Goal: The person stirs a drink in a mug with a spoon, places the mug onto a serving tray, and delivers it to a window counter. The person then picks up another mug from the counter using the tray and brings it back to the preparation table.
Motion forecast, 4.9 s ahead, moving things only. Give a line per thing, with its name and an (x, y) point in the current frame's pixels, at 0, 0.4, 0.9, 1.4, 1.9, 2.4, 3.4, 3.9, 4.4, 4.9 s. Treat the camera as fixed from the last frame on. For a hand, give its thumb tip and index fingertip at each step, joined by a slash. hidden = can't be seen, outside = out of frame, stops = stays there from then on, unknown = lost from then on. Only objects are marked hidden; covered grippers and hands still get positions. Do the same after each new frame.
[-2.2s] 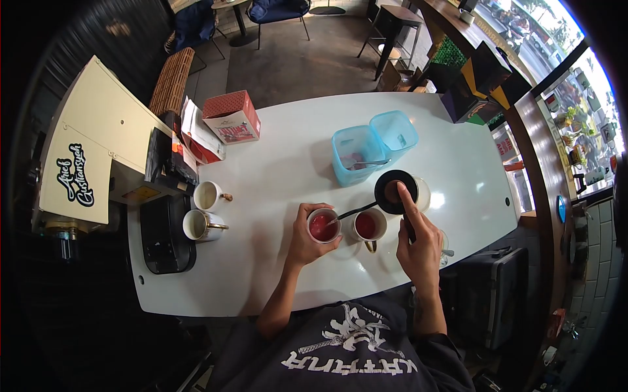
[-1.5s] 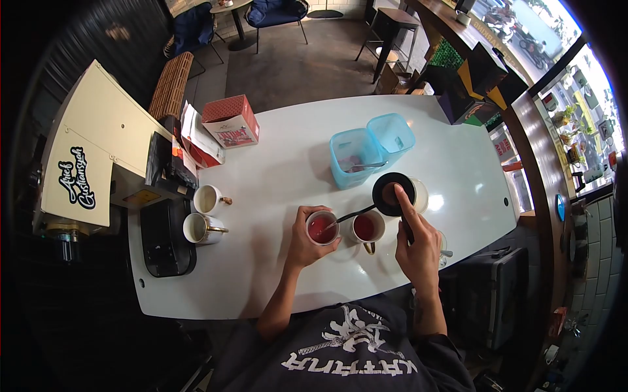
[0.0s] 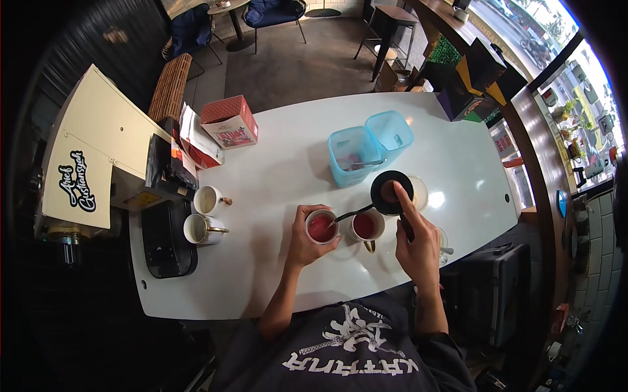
black gooseneck kettle: (391, 193) (391, 193) (393, 194) (396, 197) (493, 200) (483, 224) (466, 224) stops
metal spoon: (444, 250) (444, 250) (444, 250) (444, 250) (444, 250) (444, 250) (444, 250) (446, 245) (443, 244) (476, 247)
right hand: (402, 224)/(401, 182) (401, 225)/(399, 184) (404, 225)/(403, 181) (412, 225)/(424, 179) (498, 228)/(522, 197) (483, 238)/(502, 221) (480, 240)/(490, 232) (447, 247)/(454, 259) (440, 245)/(440, 248) (494, 253)/(486, 251)

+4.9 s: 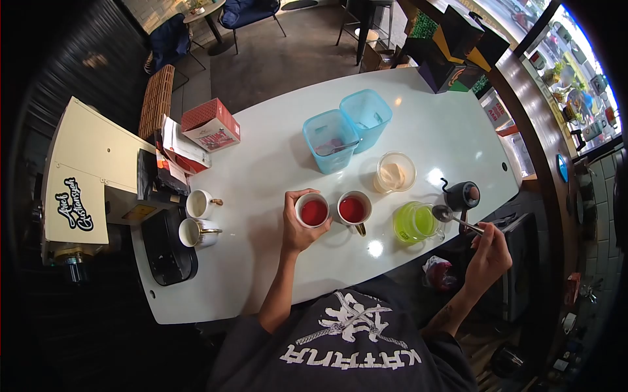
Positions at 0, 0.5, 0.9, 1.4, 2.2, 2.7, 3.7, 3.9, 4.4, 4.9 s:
white mug with red drink: (312, 211) (311, 217) (307, 230) stops
metal spoon: (457, 220) (330, 215) (307, 230) (298, 232) (303, 234) (300, 234) (302, 225) (299, 233) (301, 227) (305, 227)
left hand: (331, 218)/(309, 193) (332, 225)/(309, 200) (329, 236)/(302, 212) stops
right hand: (489, 225)/(481, 224) (353, 210)/(351, 209) (319, 231)/(320, 225) (311, 234)/(307, 227) (317, 240)/(308, 234) (314, 238)/(307, 232) (318, 235)/(308, 222) (319, 241)/(306, 230) (321, 237)/(309, 225) (322, 235)/(313, 226)

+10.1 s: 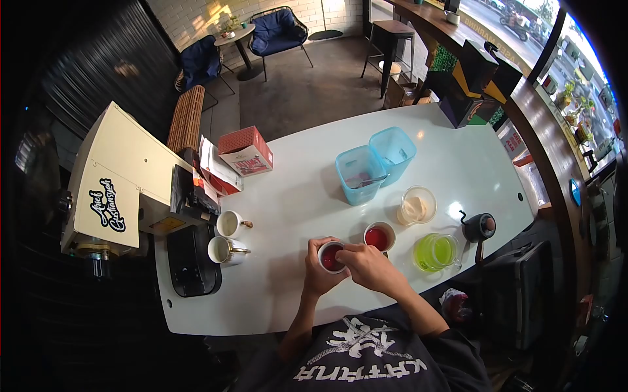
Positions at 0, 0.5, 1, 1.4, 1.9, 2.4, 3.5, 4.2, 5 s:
right hand: (349, 269)/(339, 261) (345, 270)/(335, 264) (346, 263)/(338, 254) (349, 260)/(340, 250) (349, 269)/(340, 261) (344, 272)/(335, 263) (342, 260)/(338, 252) (347, 258)/(337, 247) (346, 264)/(339, 259)

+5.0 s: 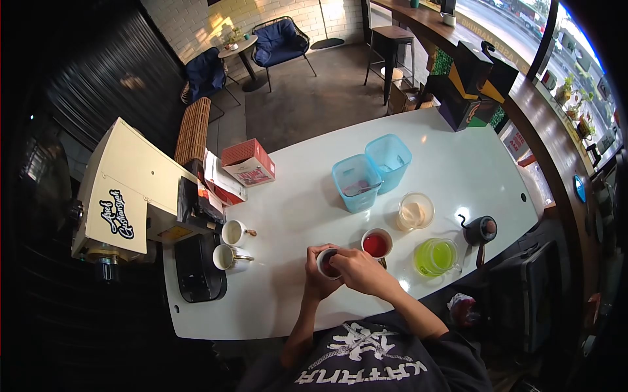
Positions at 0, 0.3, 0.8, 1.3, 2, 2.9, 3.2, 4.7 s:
right hand: (343, 270)/(336, 266) (345, 262)/(339, 253) (348, 261)/(343, 254) (342, 267)/(338, 261) (349, 263)/(342, 254) (343, 268)/(337, 261) (345, 261)/(337, 254) (357, 267)/(346, 262)

